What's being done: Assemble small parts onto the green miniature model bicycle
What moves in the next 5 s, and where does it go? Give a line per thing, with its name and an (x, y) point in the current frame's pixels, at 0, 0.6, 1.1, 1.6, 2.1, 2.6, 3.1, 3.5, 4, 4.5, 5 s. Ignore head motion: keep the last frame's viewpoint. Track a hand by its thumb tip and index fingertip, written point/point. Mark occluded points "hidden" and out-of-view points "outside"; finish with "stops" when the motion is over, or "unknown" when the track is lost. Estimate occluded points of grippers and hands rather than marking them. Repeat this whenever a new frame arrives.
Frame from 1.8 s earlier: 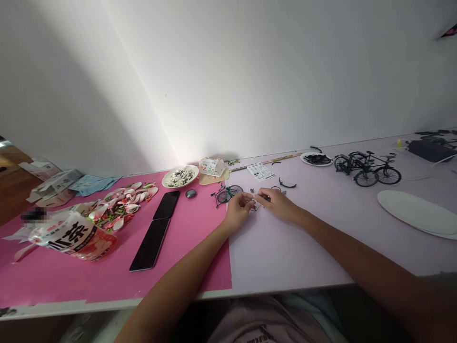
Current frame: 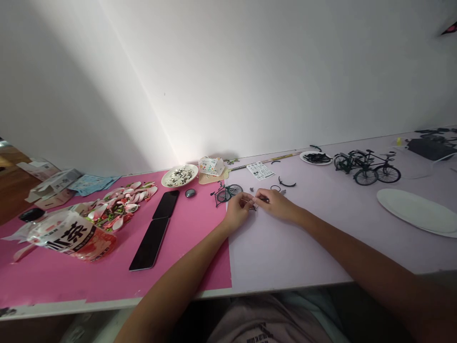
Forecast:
green miniature model bicycle: (226, 193) (226, 193) (226, 193) (226, 193) (225, 193) (225, 192) (228, 186) (239, 186) (238, 184) (240, 188) (241, 188)
left hand: (255, 200)/(253, 201) (255, 198)/(251, 196) (251, 195)/(240, 188) (242, 191)/(242, 187) (213, 192)/(212, 193) (217, 191)/(213, 197) (228, 187)/(226, 193) (242, 191)/(242, 189) (246, 190)/(244, 186) (248, 194)/(246, 188) (248, 195)/(246, 188)
right hand: (254, 200)/(258, 205) (256, 194)/(259, 202) (250, 206)/(251, 206) (251, 200)/(253, 200) (252, 199)/(252, 199) (252, 200)/(251, 200) (251, 201)/(251, 201) (252, 198)/(253, 199) (255, 190)/(258, 192) (253, 193)/(256, 196) (252, 194)/(255, 196)

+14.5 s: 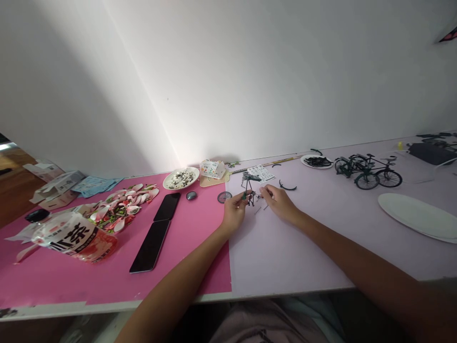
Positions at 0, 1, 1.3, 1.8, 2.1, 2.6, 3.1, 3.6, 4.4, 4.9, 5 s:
small black screwdriver: (269, 192) (266, 193) (267, 194) (267, 192) (268, 192) (270, 194) (268, 195) (269, 182) (279, 173) stops
right hand: (260, 190)/(264, 199) (258, 194)/(261, 196) (259, 192)/(266, 201) (260, 193)/(264, 198) (260, 190)/(265, 200) (260, 189)/(265, 204) (258, 192)/(262, 205) (266, 185)/(271, 194) (276, 175)/(279, 181) (280, 183)/(286, 186) (275, 182)/(283, 185)

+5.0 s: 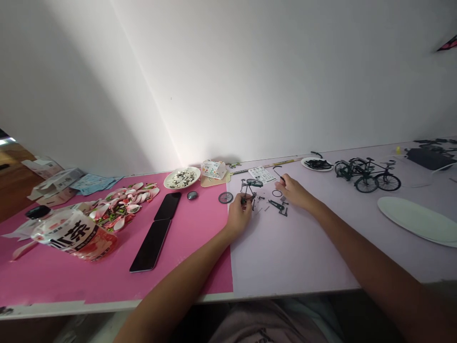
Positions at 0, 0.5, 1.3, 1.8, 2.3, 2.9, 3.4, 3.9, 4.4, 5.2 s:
small black screwdriver: (280, 177) (279, 179) (277, 187) (267, 185) (267, 187) (265, 189) (270, 193) stops
small black chain loop: (277, 192) hidden hidden (263, 197) (259, 202) stops
right hand: (276, 183)/(284, 187) (268, 186)/(277, 186) (276, 194)/(279, 194) (268, 194)/(273, 194) (259, 195)/(268, 198) (265, 188)/(269, 198) (261, 191)/(269, 199) (263, 190)/(272, 200) stops

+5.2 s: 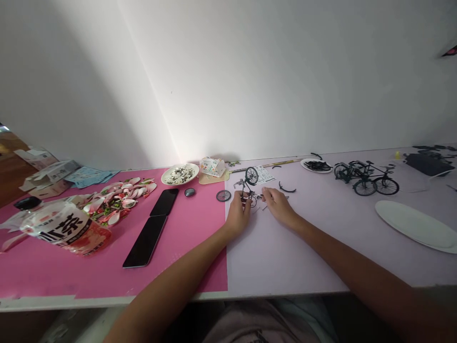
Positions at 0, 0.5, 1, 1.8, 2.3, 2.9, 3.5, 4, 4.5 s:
right hand: (262, 188)/(266, 202) (261, 189)/(270, 201) (258, 191)/(264, 204) (260, 190)/(266, 204) (261, 189)/(267, 204) (258, 192)/(264, 199) stops

